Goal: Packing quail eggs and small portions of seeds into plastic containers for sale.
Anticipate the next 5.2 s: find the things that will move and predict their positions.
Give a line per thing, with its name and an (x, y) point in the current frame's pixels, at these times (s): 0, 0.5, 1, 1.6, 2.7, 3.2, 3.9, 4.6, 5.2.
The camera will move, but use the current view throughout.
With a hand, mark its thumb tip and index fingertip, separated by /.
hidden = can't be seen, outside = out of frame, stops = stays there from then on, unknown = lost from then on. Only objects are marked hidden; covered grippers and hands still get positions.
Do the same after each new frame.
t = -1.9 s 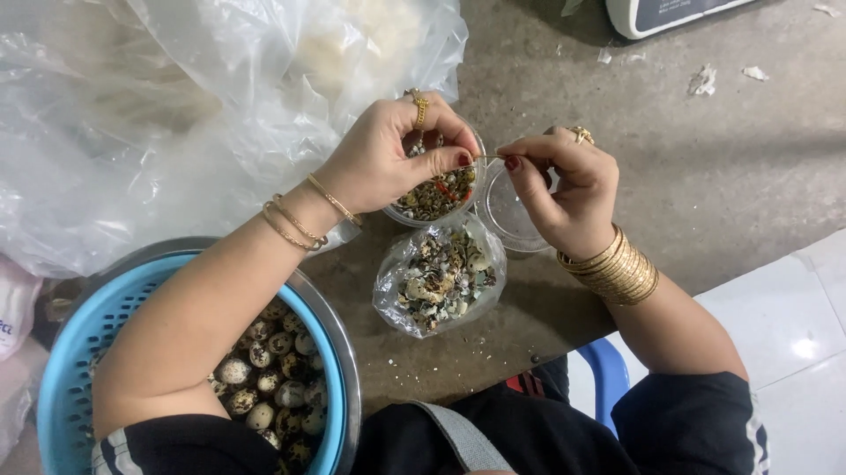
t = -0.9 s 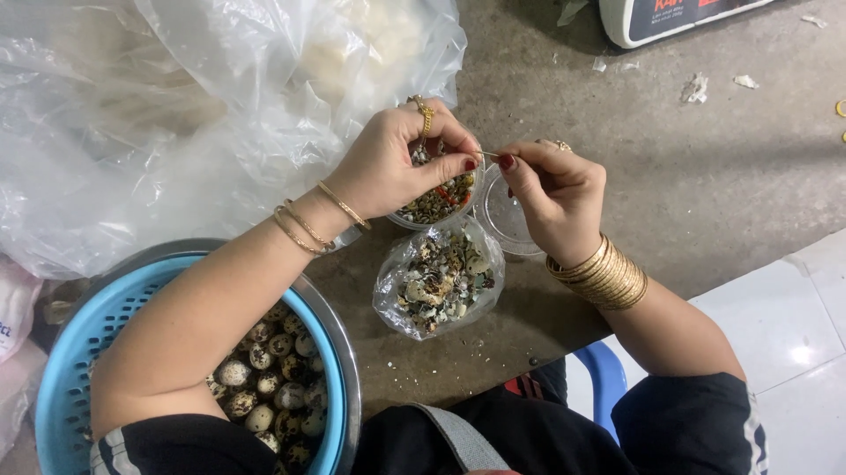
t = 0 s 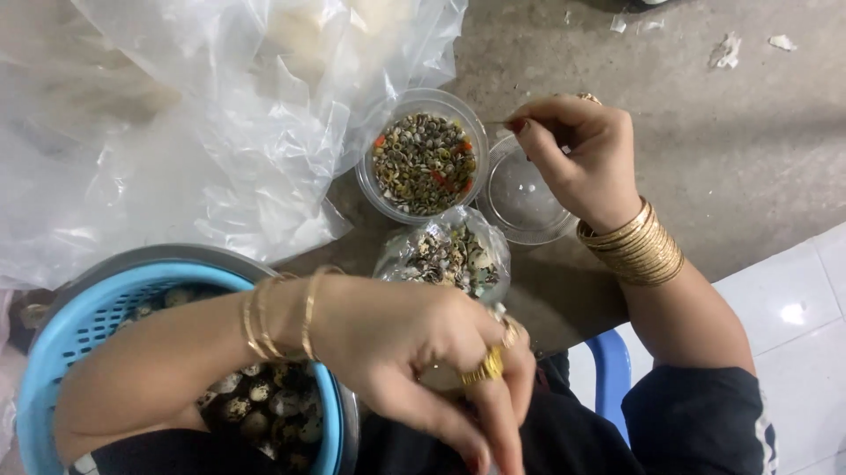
thin wooden toothpick: (500, 123) (501, 124) (496, 125) (503, 126) (500, 116) (496, 115) (482, 124) (495, 116) (496, 125)
tiny snail shell: hidden hidden hidden hidden hidden hidden (458, 127) (474, 126) (475, 132)
left hand: (479, 454)/(515, 462) (428, 103)/(418, 110) (425, 108)/(416, 115) (407, 117)/(406, 121) (415, 123)/(411, 133) (443, 125)/(440, 128) (455, 119)/(457, 124) (464, 119)/(475, 122) (466, 126)/(473, 128)
right hand: (522, 120)/(510, 121) (520, 120)/(502, 126) (520, 122)/(507, 120) (527, 119)/(513, 122) (528, 111)/(513, 115) (518, 116)/(507, 115) (503, 130)/(494, 122) (509, 126)/(499, 119) (514, 126)/(504, 115)

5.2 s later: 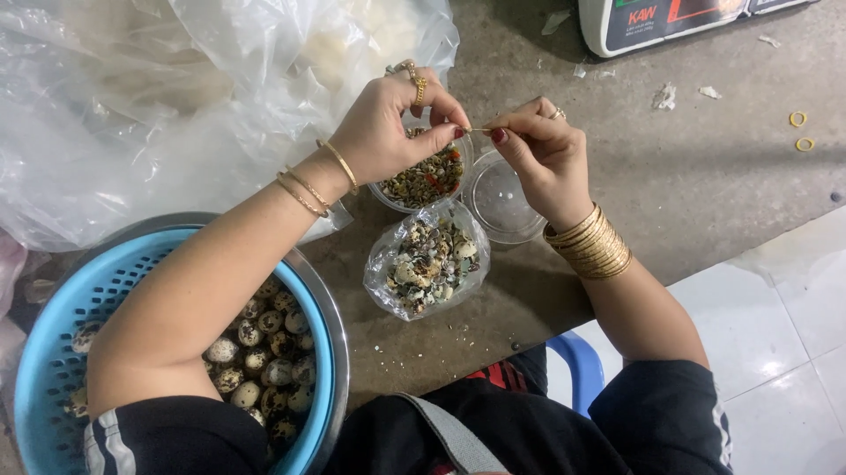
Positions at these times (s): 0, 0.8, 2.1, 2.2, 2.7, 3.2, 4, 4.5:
thin wooden toothpick: (481, 131) (482, 130) (480, 133) (481, 134) (489, 130) (511, 354) (503, 132) (492, 126)
left hand: (458, 126)/(463, 127) (458, 126)/(466, 125) (458, 130)/(467, 130) (458, 131)/(467, 131) (460, 132)/(468, 131) (438, 250)/(436, 251) (401, 126)/(396, 138) (401, 130)/(400, 139)
right hand: (496, 131)/(488, 124) (494, 134)/(484, 131) (493, 136)/(484, 134) (492, 137)/(482, 137) (508, 131)/(498, 132) (526, 321)/(505, 326) (514, 132)/(507, 131) (504, 127)/(498, 129)

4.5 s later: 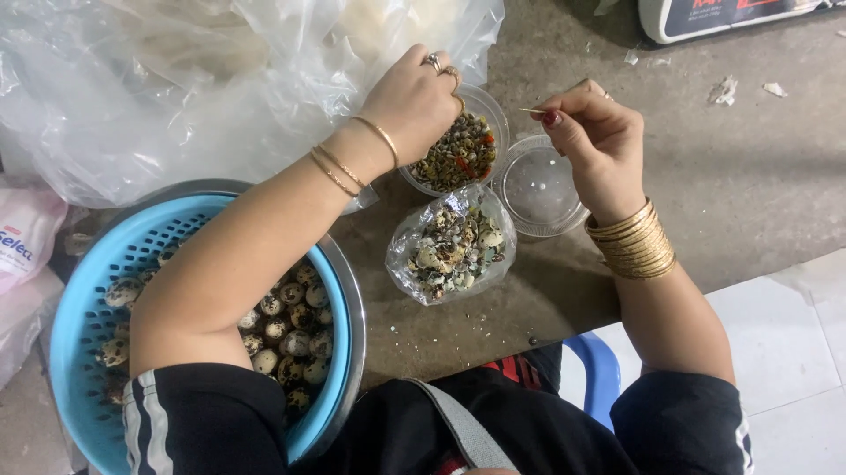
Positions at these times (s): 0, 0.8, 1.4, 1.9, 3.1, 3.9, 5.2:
tiny snail shell: hidden hidden (509, 106) (509, 103) (511, 107) (506, 118) (511, 123)
left hand: (435, 110)/(433, 120) (474, 107)/(463, 100) (509, 102)/(511, 99) (509, 103)/(511, 98) (510, 104)/(511, 100) (503, 114)/(504, 110) (515, 121)/(513, 120)

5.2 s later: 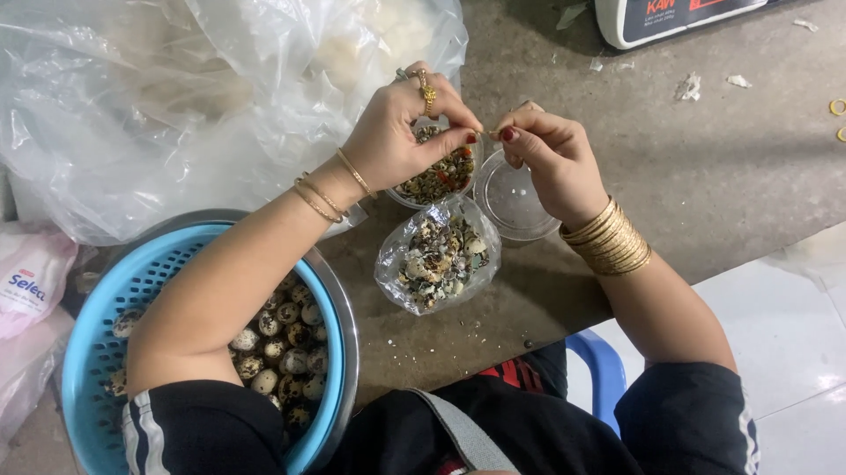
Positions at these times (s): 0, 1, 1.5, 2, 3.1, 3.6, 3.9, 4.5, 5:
thin wooden toothpick: (492, 133) (506, 187) (487, 166) (483, 131) (491, 128) (489, 126) (492, 122) (501, 120) (491, 136)
left hand: (480, 133)/(478, 132) (405, 120)/(411, 133) (441, 114)/(435, 120) (464, 119)/(467, 122) (468, 126)/(480, 123) (469, 129)/(476, 126) (469, 125)/(474, 124) (500, 276)/(504, 283) (420, 128)/(430, 128)
right hand: (507, 134)/(498, 136) (510, 178)/(500, 185) (498, 164)/(491, 166) (497, 136)/(493, 135) (506, 132)/(502, 126) (505, 131)/(501, 124) (509, 129)/(506, 121) (519, 121)/(512, 119) (510, 127)/(499, 134)

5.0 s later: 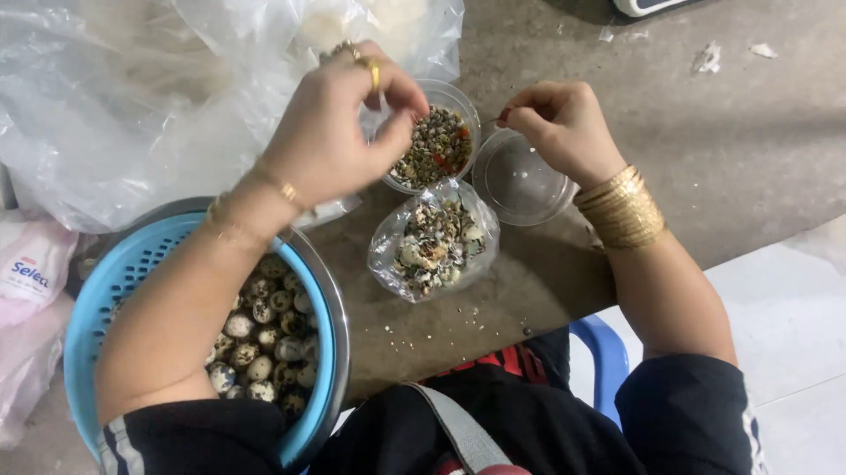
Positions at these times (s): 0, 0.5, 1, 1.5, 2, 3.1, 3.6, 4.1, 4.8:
left hand: (411, 118)/(421, 118) (416, 83)/(408, 94) (421, 107)/(415, 112) (408, 114)/(406, 127) (414, 116)/(411, 127) (416, 125)/(413, 130) (418, 129)/(415, 130) (421, 122)/(414, 128) (443, 119)/(434, 120)
right hand: (512, 112)/(501, 119) (509, 117)/(501, 135) (515, 113)/(502, 126) (500, 123)/(492, 122) (514, 118)/(504, 122) (512, 107)/(504, 110) (503, 114)/(498, 116) (503, 118)/(494, 118) (496, 122)/(489, 120)

